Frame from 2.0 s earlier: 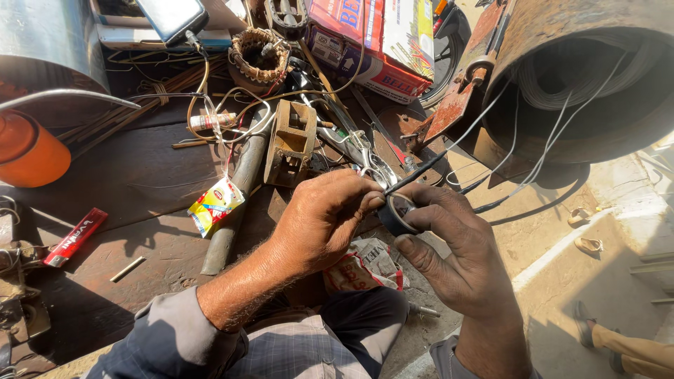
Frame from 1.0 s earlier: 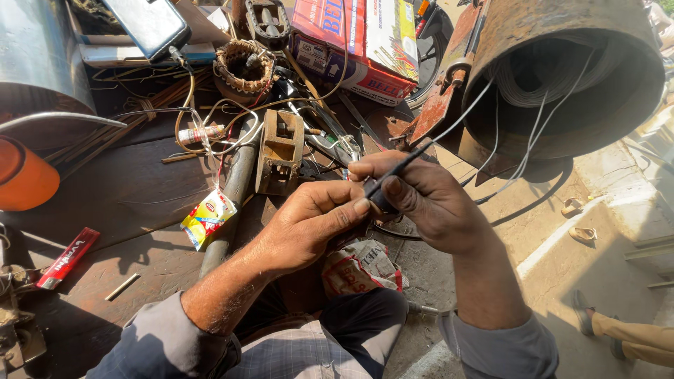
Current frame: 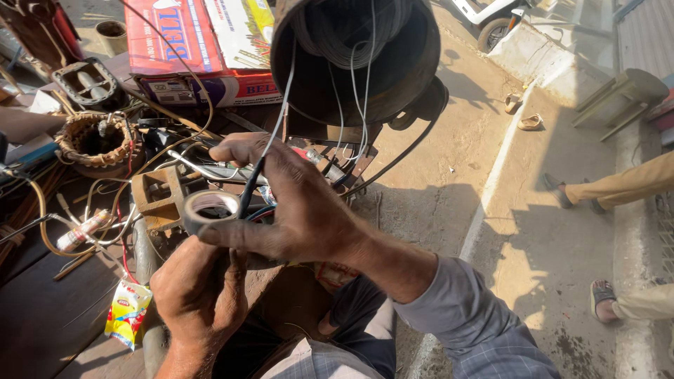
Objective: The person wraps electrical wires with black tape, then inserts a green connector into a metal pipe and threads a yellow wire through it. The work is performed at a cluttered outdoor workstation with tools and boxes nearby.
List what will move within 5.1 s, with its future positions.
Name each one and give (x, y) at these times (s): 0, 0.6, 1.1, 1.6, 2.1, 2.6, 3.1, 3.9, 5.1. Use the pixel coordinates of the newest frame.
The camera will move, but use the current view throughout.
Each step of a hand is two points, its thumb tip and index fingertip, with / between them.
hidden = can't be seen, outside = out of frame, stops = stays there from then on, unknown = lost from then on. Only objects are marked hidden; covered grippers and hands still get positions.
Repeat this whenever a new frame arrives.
roll of black electrical tape: (211, 212) (267, 248) (217, 208) (268, 223) (258, 238) (272, 230) (285, 224) hidden hidden
electrical wires with black taped splices: (251, 187) (249, 192) (253, 189) (252, 193) (262, 180) (280, 178) (271, 192) (277, 168) (276, 176)
left hand: (238, 244)/(233, 239) (235, 234)/(232, 219) (239, 244)/(232, 239) (236, 244)/(246, 225) (252, 228)/(245, 210) (258, 235)/(254, 221) (254, 230)/(254, 215) (261, 233)/(252, 216) (253, 228)/(244, 213)
right hand: (215, 239)/(230, 167) (264, 232)/(255, 222) (232, 247)/(245, 175) (264, 221)/(241, 199) (286, 221)/(260, 213) (232, 198)/(238, 169) (281, 215)/(261, 205) (237, 183)/(231, 174) (231, 184)/(231, 173)

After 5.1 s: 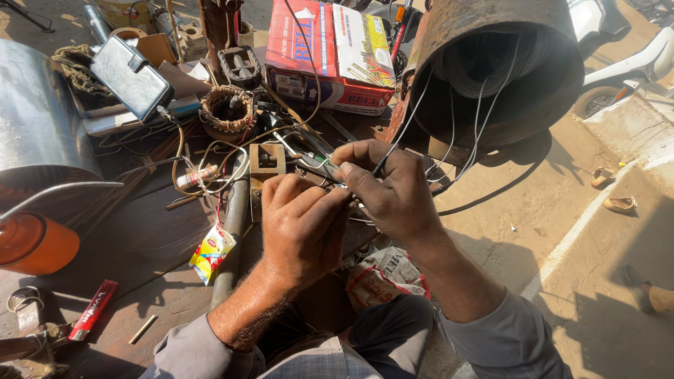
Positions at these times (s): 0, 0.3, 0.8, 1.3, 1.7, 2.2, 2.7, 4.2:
roll of black electrical tape: hidden (363, 198) (368, 199) (376, 201) (383, 203) (354, 176) (375, 188) (387, 198)
electrical wires with black taped splices: (379, 168) (362, 170) (375, 166) (376, 179) (375, 176) (382, 167) (370, 169) (383, 168)
left hand: (347, 208)/(346, 191) (342, 200)/(345, 188) (347, 199)/(350, 173) (356, 201)/(355, 182) (359, 197)/(358, 191) (355, 200)/(359, 189) (352, 195)/(353, 179) (367, 187)/(365, 179)
right hand: (343, 164)/(339, 157) (366, 188)/(350, 167) (399, 192)/(374, 183) (364, 159)/(349, 162) (383, 188)/(372, 177) (384, 191)/(379, 181) (385, 180)/(362, 159) (394, 179)/(380, 174)

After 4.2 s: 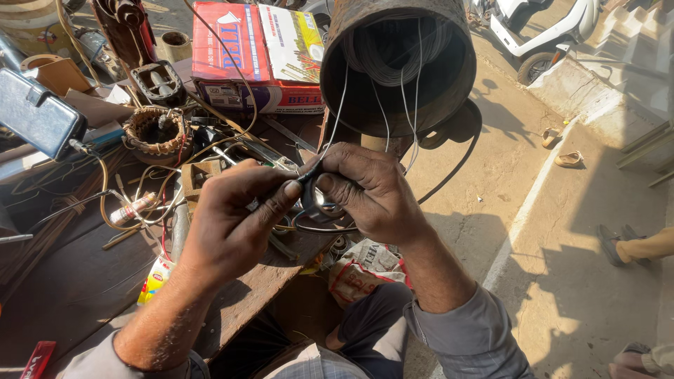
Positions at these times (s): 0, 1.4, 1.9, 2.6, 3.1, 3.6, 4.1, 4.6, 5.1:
roll of black electrical tape: (321, 200) (329, 177) (317, 174) (298, 168) (274, 140) (305, 164) (329, 164) (326, 167) (322, 169)
electrical wires with black taped splices: (312, 171) (304, 157) (311, 169) (289, 152) (308, 145) (292, 148) (294, 150) (302, 158) (296, 148)
left hand: (298, 193)/(297, 184) (289, 183)/(289, 156) (305, 193)/(302, 179) (285, 170)/(283, 163) (290, 169)/(305, 189) (278, 167)/(291, 185) (282, 168)/(278, 150) (298, 186)/(295, 165) (281, 165)/(277, 148)
right hand: (324, 181)/(311, 177) (337, 150)/(316, 160) (295, 139)/(287, 140) (335, 149)/(307, 155) (297, 132)/(286, 125) (305, 132)/(276, 135) (327, 131)/(310, 137) (293, 126)/(278, 126) (320, 126)/(305, 137)

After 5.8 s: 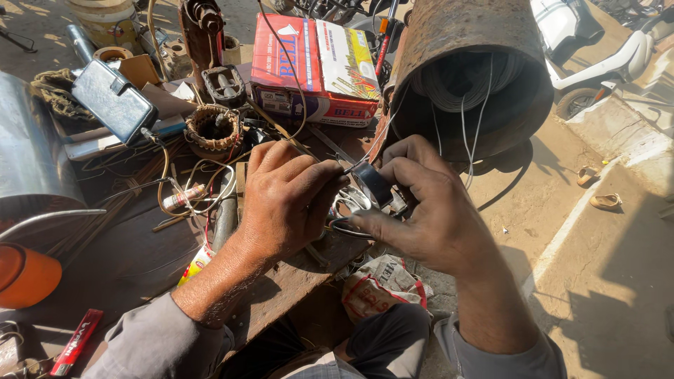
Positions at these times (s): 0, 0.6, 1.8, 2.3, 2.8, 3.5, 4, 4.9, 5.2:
roll of black electrical tape: (371, 184) (355, 151) (367, 173) (382, 193) (369, 186) (377, 208) (370, 177) (359, 214) (378, 175)
electrical wires with black taped splices: (352, 167) (345, 195) (338, 171) (355, 184) (335, 174) (351, 185) (337, 189) (340, 192) (363, 205)
left hand: (342, 184)/(339, 168) (384, 241)/(397, 202) (355, 174)/(364, 143) (374, 197)/(388, 152) (342, 189)/(366, 152) (371, 198)/(373, 181) (346, 200)/(347, 148) (359, 202)/(371, 213) (386, 251)/(354, 161)
right hand: (357, 222)/(374, 192) (372, 177)/(368, 155) (389, 182)/(389, 160) (388, 164)/(400, 164) (387, 183)/(387, 165) (392, 187)/(381, 177) (385, 193)/(392, 172) (391, 204)/(388, 186) (382, 191)/(400, 186)

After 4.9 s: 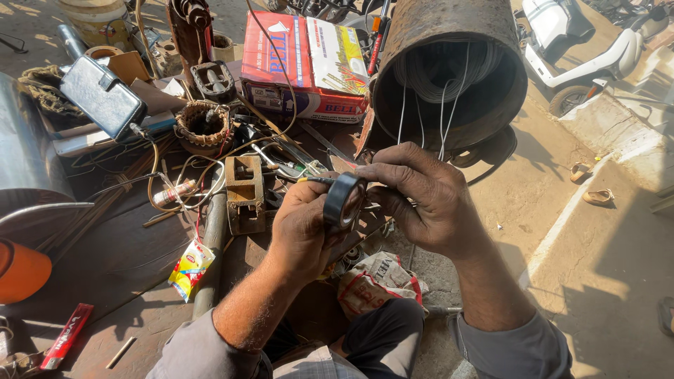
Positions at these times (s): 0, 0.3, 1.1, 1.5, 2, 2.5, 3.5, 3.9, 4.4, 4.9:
roll of black electrical tape: (344, 202) (361, 162) (353, 217) (367, 162) (368, 220) (350, 208) (351, 229) (376, 178) (362, 245) (380, 181)
electrical wires with black taped splices: (323, 180) (347, 192) (334, 191) (346, 187) (348, 193) (327, 193) (337, 204) (354, 204) (355, 212) (357, 206)
left hand: (344, 191)/(356, 201) (369, 236)/(337, 149) (347, 204)/(361, 210) (356, 229)/(331, 136) (361, 210)/(369, 177) (348, 198)/(359, 228) (350, 222)/(363, 225) (348, 246)/(346, 151) (359, 235)/(372, 231) (382, 250)/(369, 152)
right hand: (374, 191)/(370, 173) (364, 178)/(383, 173) (378, 207)/(374, 185) (369, 195)/(385, 180) (375, 195)/(380, 184) (369, 219)/(372, 190) (383, 218)/(379, 202) (373, 194)/(397, 198) (384, 225)/(378, 211) (375, 201)/(397, 206)

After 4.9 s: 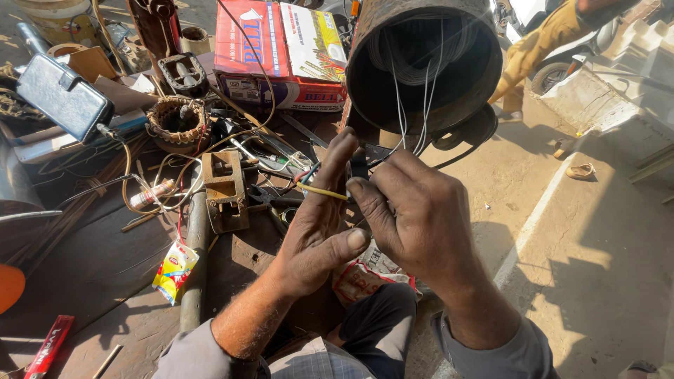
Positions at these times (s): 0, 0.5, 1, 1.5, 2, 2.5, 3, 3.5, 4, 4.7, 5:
roll of black electrical tape: (358, 168) (341, 229) (334, 183) (353, 236) (349, 238) (326, 177) (337, 233) (351, 241) (328, 295) (308, 304) hidden
electrical wires with black taped splices: (337, 195) (328, 201) (312, 191) (338, 210) (341, 209) (371, 182) (357, 192) (366, 192) (363, 192) (365, 189) (381, 197)
left hand: (362, 238)/(345, 139) (333, 219)/(347, 200) (288, 206)/(347, 190) (344, 254)/(363, 200) (325, 249)/(314, 224) (307, 187)/(301, 160) (324, 212)/(317, 191) (328, 217)/(338, 205) (337, 218)/(337, 206) (355, 224)/(348, 196) (378, 236)/(378, 217)
right hand: (354, 189)/(377, 193) (354, 215)/(344, 198) (339, 214)/(355, 194) (364, 210)/(376, 200) (364, 219)/(365, 203) (386, 183)/(397, 162) (342, 219)/(327, 202) (357, 225)/(340, 222) (318, 288)/(314, 283) (299, 295)/(316, 290) (334, 273)/(369, 252)

